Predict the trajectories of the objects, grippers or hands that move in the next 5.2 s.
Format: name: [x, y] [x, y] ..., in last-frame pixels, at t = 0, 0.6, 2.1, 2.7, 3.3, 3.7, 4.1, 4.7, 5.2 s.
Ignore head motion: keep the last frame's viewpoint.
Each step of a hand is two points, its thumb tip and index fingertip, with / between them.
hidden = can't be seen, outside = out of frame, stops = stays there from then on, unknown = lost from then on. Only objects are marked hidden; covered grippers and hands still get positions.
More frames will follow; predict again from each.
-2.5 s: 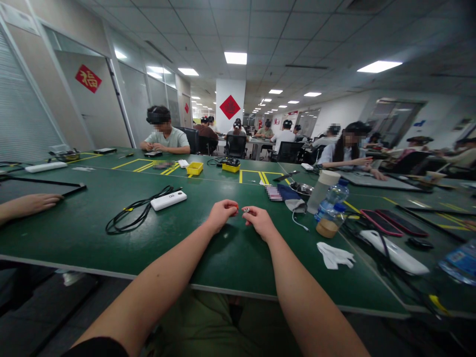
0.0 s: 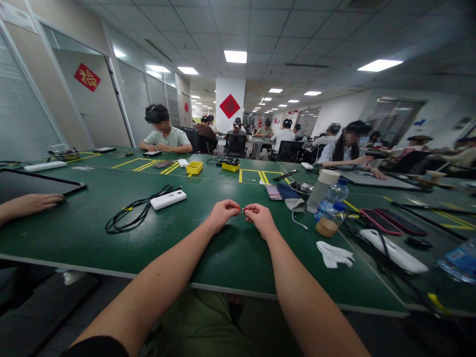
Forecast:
small silver metal part: [243, 210] [244, 212] hidden [242, 216] hidden hidden hidden hidden [245, 220]
left hand: [239, 212]/[239, 209] [242, 215]/[240, 212] [243, 219]/[247, 214] [241, 220]/[240, 218] [207, 209]/[209, 211] [185, 207]/[189, 207] [185, 207]/[185, 205] [250, 224]/[246, 215] [240, 220]/[243, 220]
right hand: [246, 212]/[245, 210] [245, 213]/[244, 212] [242, 215]/[243, 216] [244, 214]/[243, 215] [243, 218]/[241, 218] [243, 219]/[241, 219] [243, 219]/[241, 219] [246, 214]/[244, 215] [246, 223]/[242, 216]

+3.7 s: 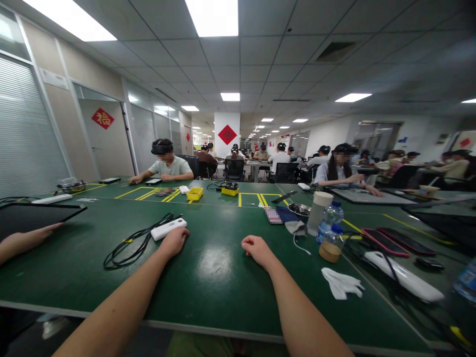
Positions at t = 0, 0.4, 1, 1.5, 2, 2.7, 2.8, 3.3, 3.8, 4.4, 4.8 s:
small silver metal part: hidden hidden hidden [246, 247] [246, 247] [245, 247] [244, 248] [249, 257] [248, 251] [244, 246] [250, 248]
left hand: [185, 236]/[189, 235] [185, 236]/[185, 233] [251, 252]/[247, 242] [241, 248]/[244, 247] [240, 248]/[242, 248] [241, 249]/[244, 248] [240, 251]/[244, 249] [225, 265]/[229, 258] [229, 262]/[234, 255] [239, 245]/[244, 246] [239, 246]/[245, 247]
right hand: [244, 246]/[242, 246] [244, 246]/[242, 246] [247, 241]/[245, 242] [248, 251]/[242, 243] [245, 251]/[242, 248] [246, 251]/[244, 247] [247, 249]/[244, 246] [253, 262]/[247, 257] [252, 258]/[247, 255] [248, 250]/[245, 248] [249, 250]/[245, 247]

